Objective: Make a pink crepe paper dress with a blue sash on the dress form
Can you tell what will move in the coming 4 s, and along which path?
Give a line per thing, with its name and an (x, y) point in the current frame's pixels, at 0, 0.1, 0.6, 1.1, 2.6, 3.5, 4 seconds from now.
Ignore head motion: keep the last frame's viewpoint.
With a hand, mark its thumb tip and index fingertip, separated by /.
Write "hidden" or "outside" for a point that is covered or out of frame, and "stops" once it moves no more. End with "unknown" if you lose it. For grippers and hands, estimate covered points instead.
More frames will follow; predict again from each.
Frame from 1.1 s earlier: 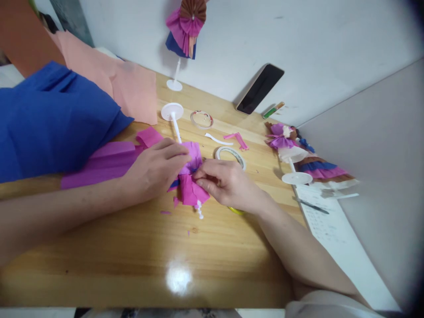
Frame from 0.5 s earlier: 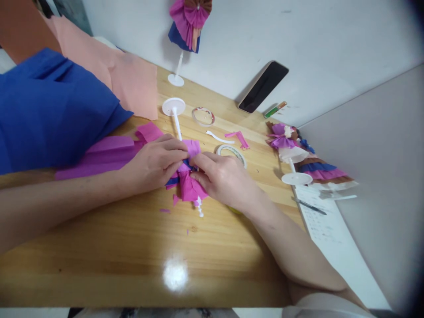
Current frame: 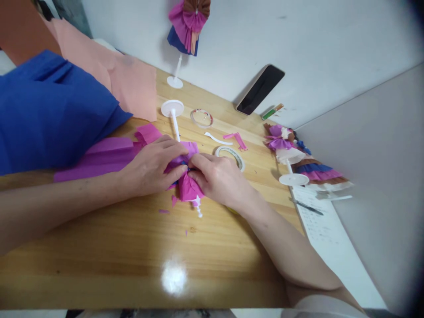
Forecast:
left hand: (184, 164)/(189, 159) (185, 168)/(191, 152) (192, 185)/(198, 152) (193, 185)/(196, 158) (176, 153)/(172, 156) (171, 178)/(176, 180) (169, 185)/(184, 183)
right hand: (191, 170)/(190, 169) (191, 169)/(190, 169) (194, 170)/(189, 166) (201, 181)/(193, 174) (208, 169)/(202, 174) (198, 169)/(184, 160) (197, 165)/(194, 172)

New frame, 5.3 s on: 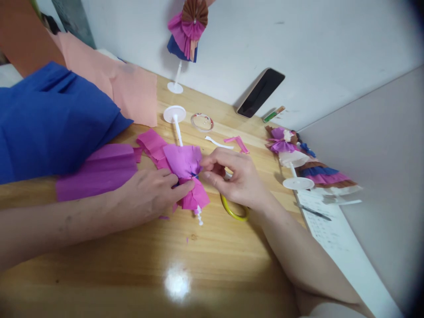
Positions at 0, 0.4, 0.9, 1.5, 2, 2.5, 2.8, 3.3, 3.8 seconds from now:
left hand: (167, 190)/(188, 186) (167, 191)/(188, 186) (167, 189)/(187, 187) (167, 192)/(185, 187) (179, 186)/(189, 183) (188, 179)/(187, 180) (185, 175)/(186, 181) (182, 171)/(180, 181) (180, 172)/(179, 179)
right hand: (204, 172)/(199, 171) (202, 174)/(201, 179) (206, 180)/(198, 186) (208, 179)/(192, 175) (205, 180)/(192, 174) (201, 179)/(194, 175) (201, 180)/(193, 176) (203, 192)/(192, 197) (202, 195)/(192, 199)

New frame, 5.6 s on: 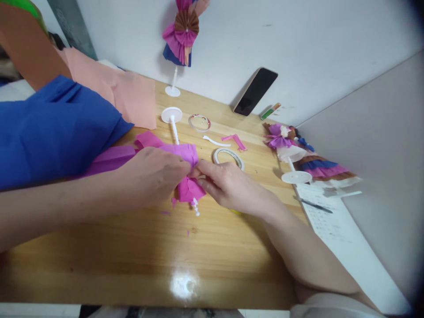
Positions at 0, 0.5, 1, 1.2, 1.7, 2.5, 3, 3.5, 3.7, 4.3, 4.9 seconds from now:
dress form with pink crepe paper dress: (189, 174) (187, 177) (186, 183) (186, 183) (187, 175) (187, 174) (189, 174) (189, 173) stops
blue paper sash: hidden hidden hidden hidden (189, 170) (190, 172) (188, 173) (188, 172) (187, 172) (179, 174) (186, 172)
left hand: (170, 174)/(174, 184) (186, 173)/(181, 179) (189, 172)/(185, 179) (187, 170)/(187, 174) (182, 170)/(183, 172) (179, 168)/(170, 177) (179, 169)/(176, 178) unknown
right hand: (200, 179)/(195, 184) (193, 177)/(195, 177) (195, 177)/(197, 172) (195, 176)/(197, 169) (197, 176)/(193, 173) (198, 172)/(200, 174) (199, 171)/(198, 174) (199, 171)/(198, 174) (199, 171)/(198, 174) (199, 172)/(189, 176) (199, 174)/(186, 178)

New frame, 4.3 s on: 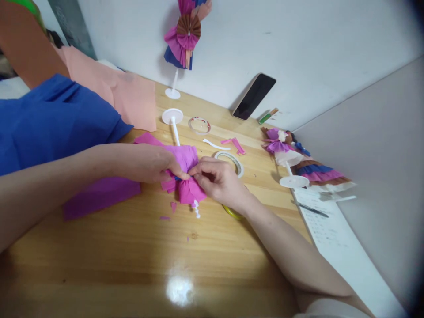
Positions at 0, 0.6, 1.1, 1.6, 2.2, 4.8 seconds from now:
dress form with pink crepe paper dress: (187, 174) (187, 174) (188, 174) (188, 173) (199, 102) (242, 116)
blue paper sash: (179, 178) (186, 175) (187, 175) (186, 174) (198, 96) (246, 118)
left hand: (163, 172)/(182, 183) (168, 173)/(167, 190) (181, 166)/(177, 177) (183, 167)/(192, 169) (198, 120)/(216, 108) (291, 100)/(276, 42)
right hand: (200, 175)/(190, 180) (199, 177)/(186, 181) (200, 176)/(192, 175) (207, 163)/(201, 162) (221, 156)/(209, 149) unknown

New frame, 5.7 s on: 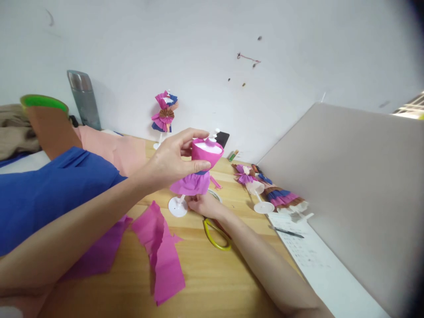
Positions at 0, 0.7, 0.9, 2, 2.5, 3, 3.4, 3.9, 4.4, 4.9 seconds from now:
dress form with pink crepe paper dress: (200, 170) (200, 167) (202, 166) (207, 168) (210, 160) (201, 179) (196, 191) (169, 215) (163, 218) (167, 217)
blue paper sash: (201, 173) (200, 172) (201, 172) (203, 173) (201, 160) (196, 177) (193, 188) (170, 211) stops
left hand: (213, 166)/(210, 139) (212, 166)/(209, 141) (211, 167)/(211, 144) (214, 167)/(209, 147) (209, 172)/(202, 145) unknown
right hand: (189, 202)/(188, 204) (220, 160)/(209, 139) (214, 164)/(209, 142) (213, 167)/(207, 148) (204, 155)/(216, 147) (229, 144)/(223, 147) (207, 165)/(203, 168) (180, 190)/(181, 194) (174, 193)/(173, 195) (215, 180)/(215, 183)

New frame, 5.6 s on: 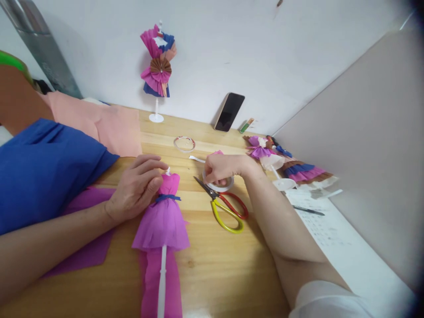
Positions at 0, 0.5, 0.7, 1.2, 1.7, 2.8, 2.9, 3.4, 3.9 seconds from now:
dress form with pink crepe paper dress: (166, 202) (163, 204) (164, 205) (164, 222) stops
white tape roll: (218, 179) (213, 178) (217, 175) (203, 177) (195, 186) (199, 183) stops
left hand: (160, 179)/(167, 184) (161, 180)/(165, 185) (160, 183)/(165, 188) (172, 189)/(178, 183) (174, 206)/(188, 197) (173, 204)/(178, 203) (172, 205)/(177, 206) (175, 201)/(175, 201) unknown
right hand: (207, 184)/(215, 185) (226, 192)/(225, 191) (227, 187)/(228, 189) (212, 191)/(207, 193) (194, 201)/(190, 206) (191, 200)/(187, 203) (190, 201)/(186, 203) stops

